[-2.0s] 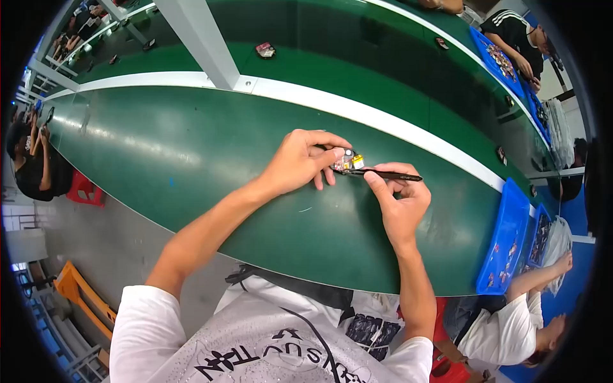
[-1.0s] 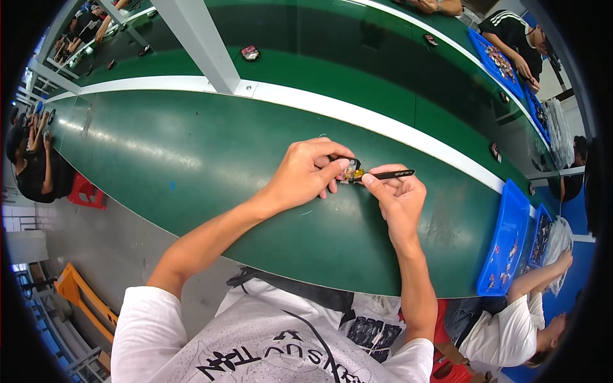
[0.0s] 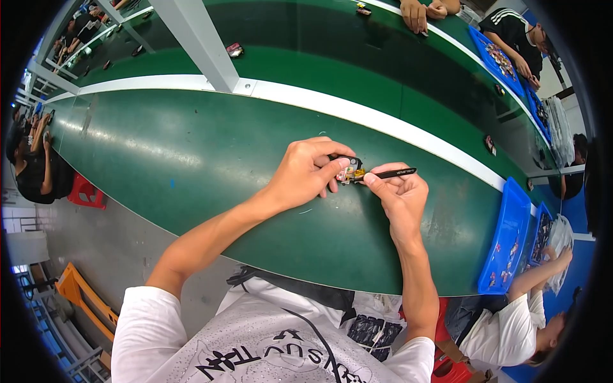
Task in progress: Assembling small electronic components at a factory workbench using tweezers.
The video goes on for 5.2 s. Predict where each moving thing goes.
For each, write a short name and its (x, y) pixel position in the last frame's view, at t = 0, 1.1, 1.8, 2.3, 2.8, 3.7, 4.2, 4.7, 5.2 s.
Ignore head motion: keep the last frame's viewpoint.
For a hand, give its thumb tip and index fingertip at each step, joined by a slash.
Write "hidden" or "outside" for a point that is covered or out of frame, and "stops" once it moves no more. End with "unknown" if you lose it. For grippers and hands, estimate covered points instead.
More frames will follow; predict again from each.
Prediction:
black tweezers: (385, 174) (394, 194) (396, 199) (395, 203) (400, 208) (428, 221) (432, 215) (455, 186) (434, 201)
small black electronic module with battery: (351, 170) (364, 179) (369, 184) (370, 185) (376, 187) (406, 194) (409, 195) (408, 111) (379, 88)
left hand: (345, 162)/(351, 158) (355, 165)/(364, 164) (357, 170)/(362, 166) (360, 172)/(365, 168) (365, 182)/(371, 168) (399, 187)/(402, 177) (401, 180)/(405, 173) (395, 98)/(396, 92) (372, 57)/(360, 42)
right hand: (369, 177)/(374, 172) (374, 190)/(384, 186) (377, 195)/(388, 191) (375, 197)/(385, 193) (381, 201)/(390, 200) (409, 209)/(417, 212) (411, 204)/(420, 208) (444, 180)/(449, 176) (419, 194)/(426, 189)

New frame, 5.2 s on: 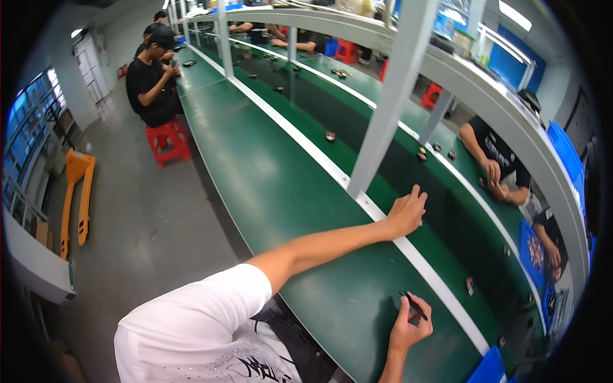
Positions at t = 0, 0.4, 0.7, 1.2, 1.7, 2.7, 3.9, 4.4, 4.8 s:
black tweezers: (414, 305) (401, 299) (398, 300) (397, 301) (409, 306) (407, 309) (408, 305) stops
small black electronic module with battery: (417, 227) (411, 212) stops
small black electronic module with battery: (469, 284) (469, 284) (469, 284) (470, 279) (416, 275) (401, 280) (408, 274) (406, 277) (406, 279)
left hand: (423, 212)/(422, 200) (443, 232)/(443, 231) (464, 266)/(465, 262) (457, 261)/(453, 258) (393, 262)/(392, 261) (387, 280)/(388, 283) (390, 279)/(398, 274) (388, 282)/(399, 276) (386, 282)/(398, 277)
right hand: (407, 298)/(413, 296) (393, 293)/(402, 292) (391, 295)/(398, 297) (391, 296)/(398, 298) (398, 300)/(403, 300) (396, 304)/(405, 303) (399, 301)/(407, 299) stops

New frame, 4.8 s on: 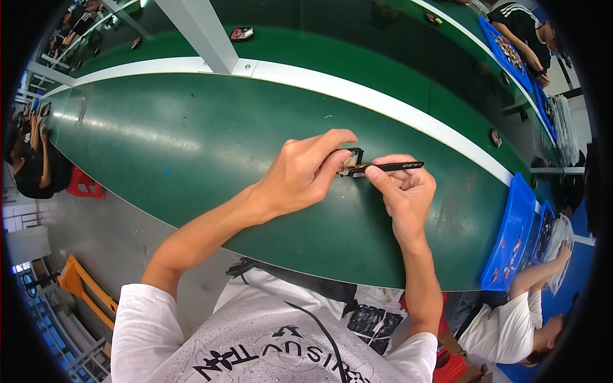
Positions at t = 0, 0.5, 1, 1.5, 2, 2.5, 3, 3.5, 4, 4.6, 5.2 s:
black tweezers: (386, 168) (385, 167) (393, 173) (391, 189) (389, 187) (389, 187) (387, 184) (384, 188) (383, 191) (402, 163) (365, 173)
small black electronic module with battery: (351, 162) (351, 167) (350, 165) (351, 163) (351, 161) (350, 163) (348, 163) (347, 166) (347, 162) (326, 112) (265, 31)
left hand: (340, 153)/(352, 138) (343, 157)/(354, 145) (343, 150)/(350, 153) (344, 148)/(356, 148) (344, 147)/(355, 145) (344, 150)/(354, 147) (339, 148)/(349, 148) (341, 152)/(348, 151) (344, 164)/(349, 150) (325, 106)/(327, 101) (386, 51)/(377, 46)
right hand: (371, 169)/(377, 161) (370, 170)/(374, 164) (373, 174)/(380, 169) (367, 181)/(375, 180) (367, 179)/(375, 178) (367, 179)/(377, 177) (365, 180)/(376, 172) (360, 184)/(369, 180) (357, 183)/(366, 180) (384, 157)/(393, 153) (347, 171)/(358, 165)

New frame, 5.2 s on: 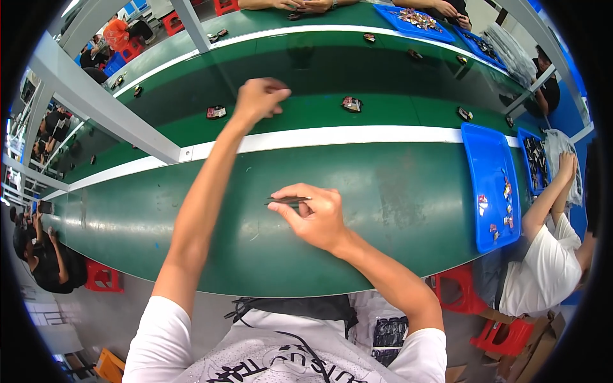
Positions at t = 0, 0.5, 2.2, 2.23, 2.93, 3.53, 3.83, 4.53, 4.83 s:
black tweezers: (289, 200) (287, 201) (316, 186) (315, 186) (314, 184) (312, 184) (311, 185) (316, 188) (316, 188)
small black electronic module with battery: (351, 103) (344, 105) (240, 183) (240, 183) (241, 184) (248, 190) stops
left hand: (287, 91)/(282, 89) (339, 97)/(330, 102) (267, 180)/(271, 174) (267, 181)/(271, 175) (270, 185)/(276, 172) (272, 187)/(280, 178) (271, 186)/(279, 180) (266, 191)/(284, 179) (266, 190)/(283, 179)
right hand: (275, 204)/(279, 196) (277, 204)/(283, 199) (301, 190)/(307, 183) (300, 190)/(306, 183) (300, 189)/(306, 182) (298, 192)/(303, 185) stops

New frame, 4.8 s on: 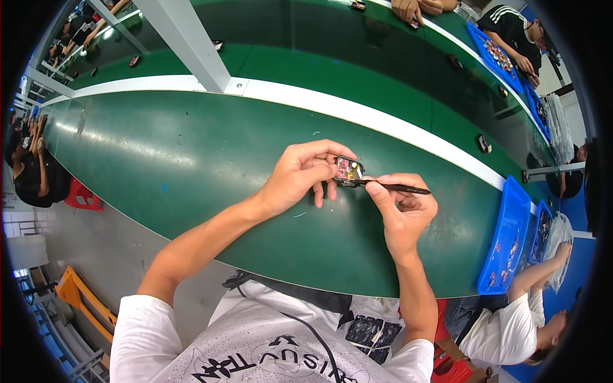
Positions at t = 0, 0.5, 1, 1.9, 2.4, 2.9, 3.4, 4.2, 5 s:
black tweezers: (391, 186) (389, 187) (388, 180) (392, 178) (391, 180) (389, 182) (389, 182) (387, 185) (379, 193)
left hand: (335, 166)/(352, 159) (339, 156)/(353, 160) (334, 176)/(345, 158) (335, 179)/(342, 169) (338, 181)/(348, 171) (329, 158)/(352, 156) (339, 156)/(353, 158) (343, 164)/(354, 163) (341, 162)/(351, 162)

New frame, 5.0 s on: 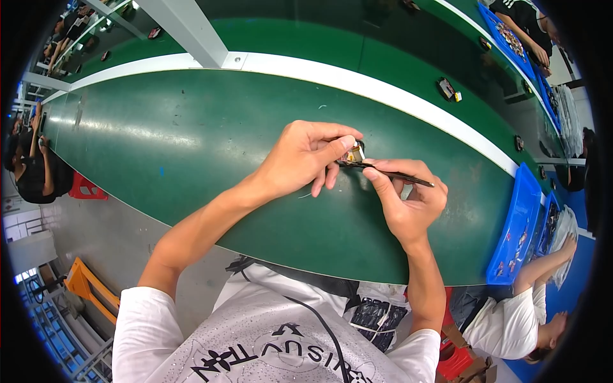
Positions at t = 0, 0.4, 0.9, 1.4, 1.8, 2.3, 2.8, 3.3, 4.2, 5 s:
left hand: (349, 138)/(360, 139) (349, 140)/(359, 140) (352, 142)/(363, 142) (354, 144)/(364, 143) (351, 142)/(363, 143) (352, 142)/(364, 142) (350, 140)/(363, 140) (351, 146)/(361, 146) (350, 156)/(355, 147) (351, 138)/(352, 134)
right hand: (370, 166)/(381, 162) (371, 167)/(380, 162) (372, 165)/(383, 163) (373, 167)/(382, 163) (372, 168)/(382, 164) (373, 169)/(384, 163) (371, 169)/(383, 163) (362, 177)/(371, 172) (359, 177)/(366, 174) (362, 169)/(371, 165)

